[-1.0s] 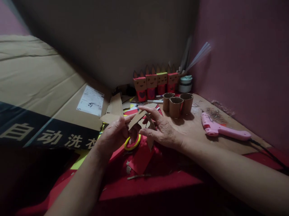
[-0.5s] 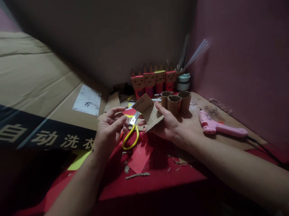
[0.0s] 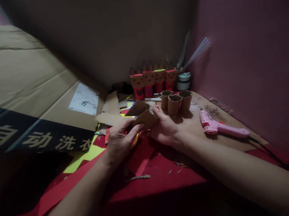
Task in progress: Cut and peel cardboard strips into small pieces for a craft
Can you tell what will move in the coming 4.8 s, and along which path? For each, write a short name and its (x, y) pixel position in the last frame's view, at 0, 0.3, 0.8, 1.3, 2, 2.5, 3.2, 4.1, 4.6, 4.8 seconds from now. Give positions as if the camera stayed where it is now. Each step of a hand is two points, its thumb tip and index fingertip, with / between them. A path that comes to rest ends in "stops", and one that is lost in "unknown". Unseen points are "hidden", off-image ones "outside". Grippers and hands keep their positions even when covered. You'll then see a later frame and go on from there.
small corrugated cardboard piece: (143, 115) (137, 114) (143, 116) (148, 120) (148, 118) (148, 122) (150, 125) (149, 119) (142, 121) (144, 120)
left hand: (142, 126)/(141, 124) (141, 123)/(133, 122) (144, 127)/(142, 111) (150, 136)/(148, 116) (148, 132)/(155, 117) (138, 121)/(140, 111) (143, 132)/(149, 116) (149, 133)/(152, 126) (141, 125)/(137, 120) (141, 125)/(139, 122)
right hand: (151, 104)/(137, 112) (141, 119)/(137, 117) (147, 111)/(137, 112) (152, 108)/(137, 110) (150, 110)/(136, 111) (148, 111)/(138, 111) (154, 123)/(136, 112) (152, 106)/(136, 106) (145, 112)/(129, 116) (137, 125)/(130, 114)

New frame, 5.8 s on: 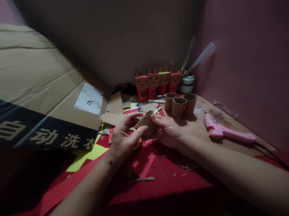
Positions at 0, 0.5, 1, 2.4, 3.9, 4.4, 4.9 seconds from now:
small corrugated cardboard piece: (146, 125) (147, 125) (154, 133) (148, 134) (149, 115) (146, 112) (142, 118)
left hand: (147, 127)/(144, 117) (139, 120)/(144, 122) (144, 126)/(147, 120) (141, 123)/(143, 124) unknown
right hand: (151, 115)/(144, 118) (150, 114)/(142, 117) (148, 116)/(137, 121) (150, 125)/(139, 126) (148, 121)/(145, 116) (144, 125)/(140, 120) (145, 133)/(144, 130)

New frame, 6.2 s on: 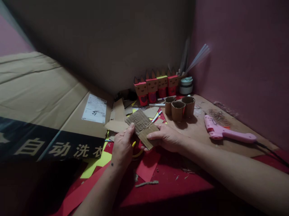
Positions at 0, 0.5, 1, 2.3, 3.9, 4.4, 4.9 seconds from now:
small corrugated cardboard piece: (143, 127) (149, 119) (150, 119) (146, 125) stops
scissors with red and yellow handles: (136, 138) (137, 130) hidden (125, 147) (128, 146) stops
left hand: (136, 123)/(140, 132) (134, 141)/(133, 133) unknown
right hand: (147, 140)/(142, 129) (152, 128)/(149, 120) (153, 128)/(150, 121) (152, 136)/(149, 130) stops

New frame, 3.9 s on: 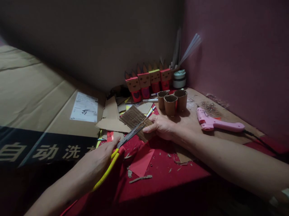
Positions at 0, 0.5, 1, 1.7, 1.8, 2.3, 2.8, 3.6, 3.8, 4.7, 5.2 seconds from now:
small corrugated cardboard piece: (138, 122) (137, 123) (139, 123) (138, 123) (139, 122) (137, 124) (145, 111) (142, 118) (141, 120) (146, 126) (144, 129)
scissors with red and yellow handles: (120, 144) (120, 144) (121, 145) (121, 143) (120, 143) (123, 142) (117, 134) (115, 137) stops
left hand: (119, 155)/(126, 144) (117, 157)/(124, 148) (117, 158)/(123, 148) (120, 156)/(128, 147) (118, 155)/(126, 143) (115, 150)/(116, 143) (116, 142)/(113, 136) (142, 124)/(142, 115) (142, 124)/(142, 115) (143, 126)/(143, 122) (139, 119)/(143, 122)
right hand: (145, 133)/(142, 125) (144, 133)/(142, 125) (144, 133)/(141, 126) (143, 132)/(142, 127) (143, 131)/(143, 126) (143, 133)/(143, 128) (145, 120)/(144, 115) (146, 120)/(146, 120) (147, 122)/(147, 121) (148, 122)/(148, 120) (150, 122)/(145, 124)

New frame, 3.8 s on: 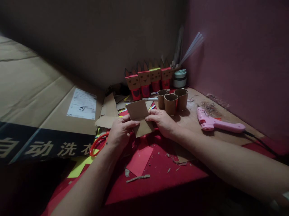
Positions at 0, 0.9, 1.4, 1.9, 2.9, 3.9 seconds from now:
small corrugated cardboard piece: (140, 118) (145, 124) (143, 127) (144, 127) (147, 132) (145, 128)
left hand: (141, 123)/(141, 113) (142, 125)/(143, 120) (138, 117)/(142, 120) unknown
right hand: (146, 120)/(146, 119) (147, 120)/(147, 118) (149, 121)/(145, 122) (151, 121)/(145, 121) (141, 123)/(145, 124) (141, 120)/(141, 122)

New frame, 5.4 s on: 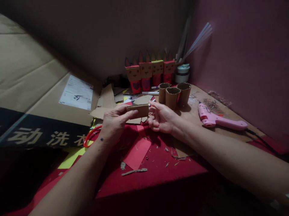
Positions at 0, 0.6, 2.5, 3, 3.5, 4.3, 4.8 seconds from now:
small corrugated cardboard piece: (138, 111) (140, 110) (147, 133) (138, 123) (140, 114) (139, 115) (141, 117)
scissors with red and yellow handles: (102, 128) (102, 128) (102, 128) (99, 131) (96, 133) (112, 140) (114, 136)
left hand: (138, 110)/(139, 107) (139, 110)/(140, 110) (140, 129)/(145, 121) unknown
right hand: (147, 101)/(144, 111) (138, 114)/(135, 111) (145, 131)/(136, 122) (141, 126)/(142, 115) (145, 119)/(145, 110) (142, 121)/(143, 111) (140, 119)/(142, 110)

